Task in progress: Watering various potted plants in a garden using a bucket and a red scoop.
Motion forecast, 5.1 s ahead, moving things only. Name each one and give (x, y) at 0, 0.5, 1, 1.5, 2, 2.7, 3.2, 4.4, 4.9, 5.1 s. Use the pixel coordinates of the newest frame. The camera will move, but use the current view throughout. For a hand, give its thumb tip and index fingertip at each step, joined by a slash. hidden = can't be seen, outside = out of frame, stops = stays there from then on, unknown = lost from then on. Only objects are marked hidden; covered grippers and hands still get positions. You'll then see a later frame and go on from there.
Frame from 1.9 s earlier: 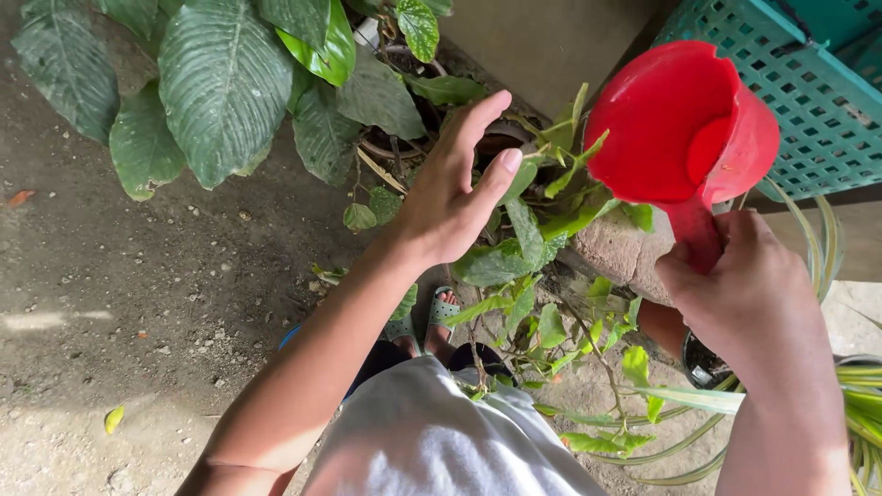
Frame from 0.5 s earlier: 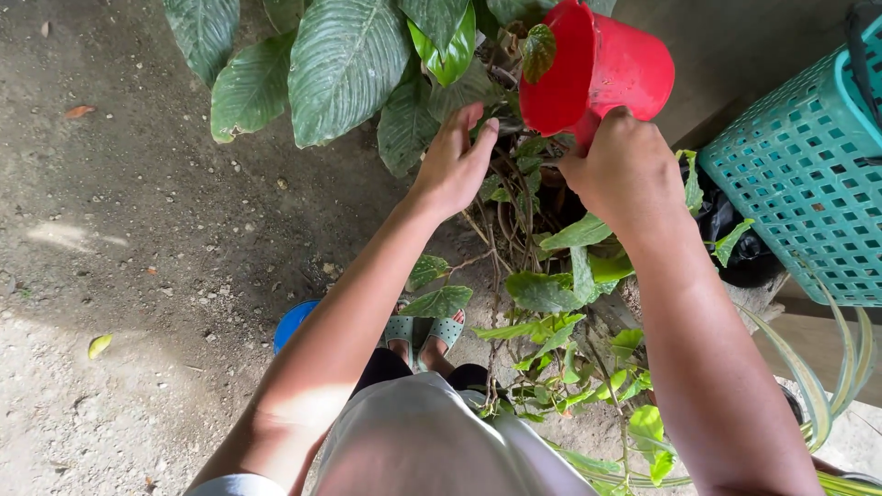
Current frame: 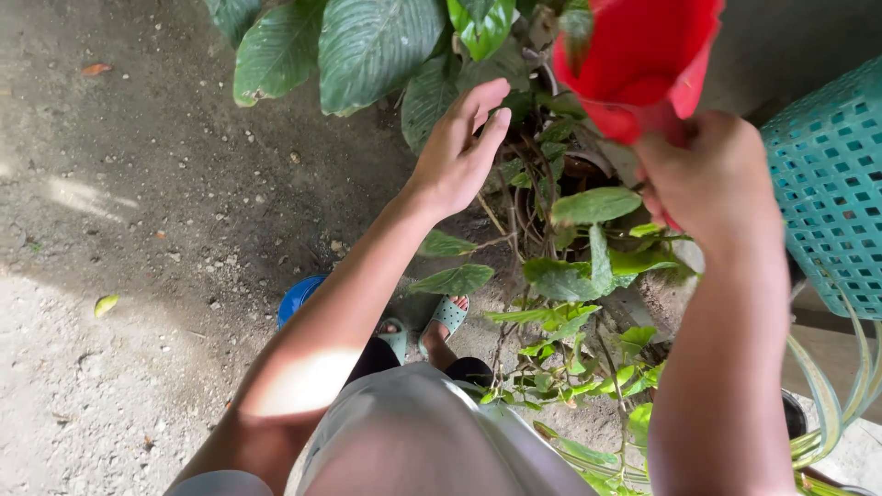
red plastic scoop: (639, 66) (425, 203) (247, 343) (318, 318) (322, 310) (252, 337) (117, 252) outside outside outside
left hand: (500, 115)/(494, 85) (234, 245)/(249, 186) (190, 344)/(198, 316) (280, 323)/(284, 310) (286, 328)/(289, 314) (123, 332)/(143, 299) outside outside outside outside
right hand: (636, 143)/(648, 169) (438, 340)/(461, 325) (242, 404)/(260, 400) (313, 346)/(324, 348) (323, 337)/(327, 345) (249, 400)/(258, 403) (85, 348)/(89, 357) (445, 25)/(461, 28) outside outside

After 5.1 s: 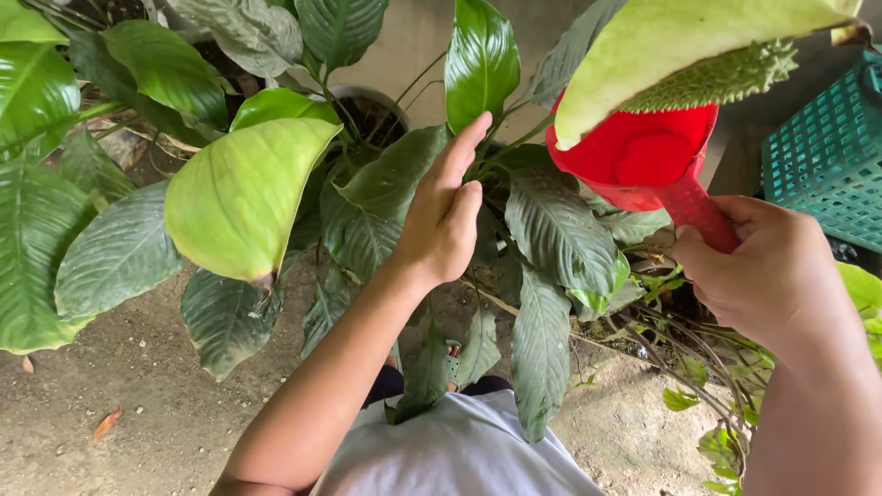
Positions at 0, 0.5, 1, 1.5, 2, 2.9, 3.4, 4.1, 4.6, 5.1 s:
red plastic scoop: (642, 156) (655, 151) (661, 144) (629, 152) (633, 158) hidden hidden (419, 87) (412, 68) (434, 64)
left hand: (474, 185)/(484, 116) (474, 185)/(485, 114) (474, 189)/(484, 117) (475, 195)/(487, 122) (458, 240)/(461, 163) (115, 317)/(130, 224) (92, 200)/(79, 106) (238, 127)/(251, 71) (231, 95)/(245, 44) (242, 98)/(256, 57)
right hand: (681, 237)/(675, 233) (691, 229)/(701, 216) (698, 230)/(706, 219) (670, 249)/(687, 235) (685, 258)/(688, 247) unknown

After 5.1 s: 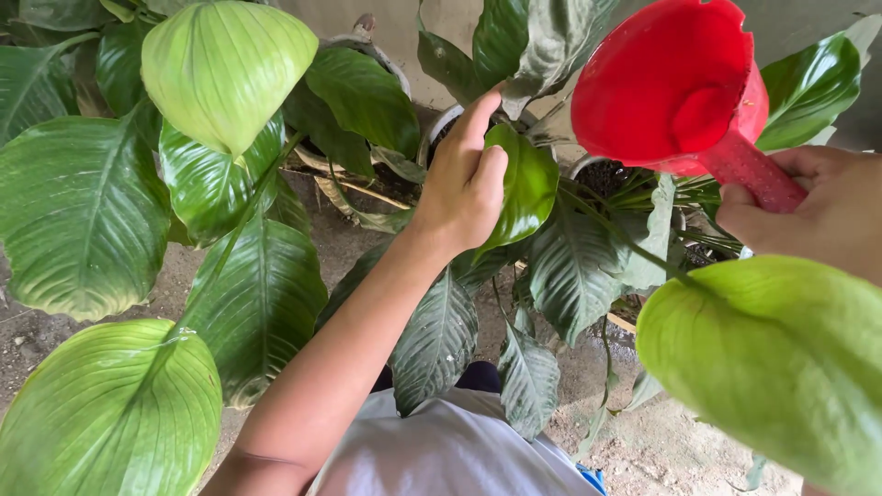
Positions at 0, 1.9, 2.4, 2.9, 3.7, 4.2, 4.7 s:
red plastic scoop: (675, 96) hidden (465, 62) outside outside outside (397, 209)
left hand: (494, 143)/(493, 92) outside (46, 13)/outside (168, 16)/outside (187, 17)/outside (181, 18)/(221, 0) (84, 66)/(143, 38)

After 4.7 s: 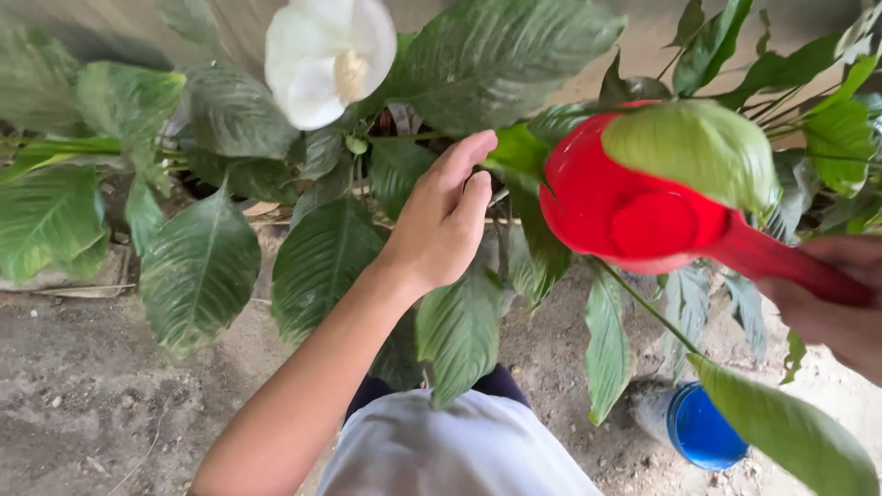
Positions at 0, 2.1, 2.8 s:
red plastic scoop: (641, 207) outside outside
left hand: (481, 176)/(487, 139) (265, 85)/(277, 47) (275, 97)/(288, 61)
right hand: (753, 283)/(763, 274) (442, 60)/(471, 38) (387, 76)/(402, 33)

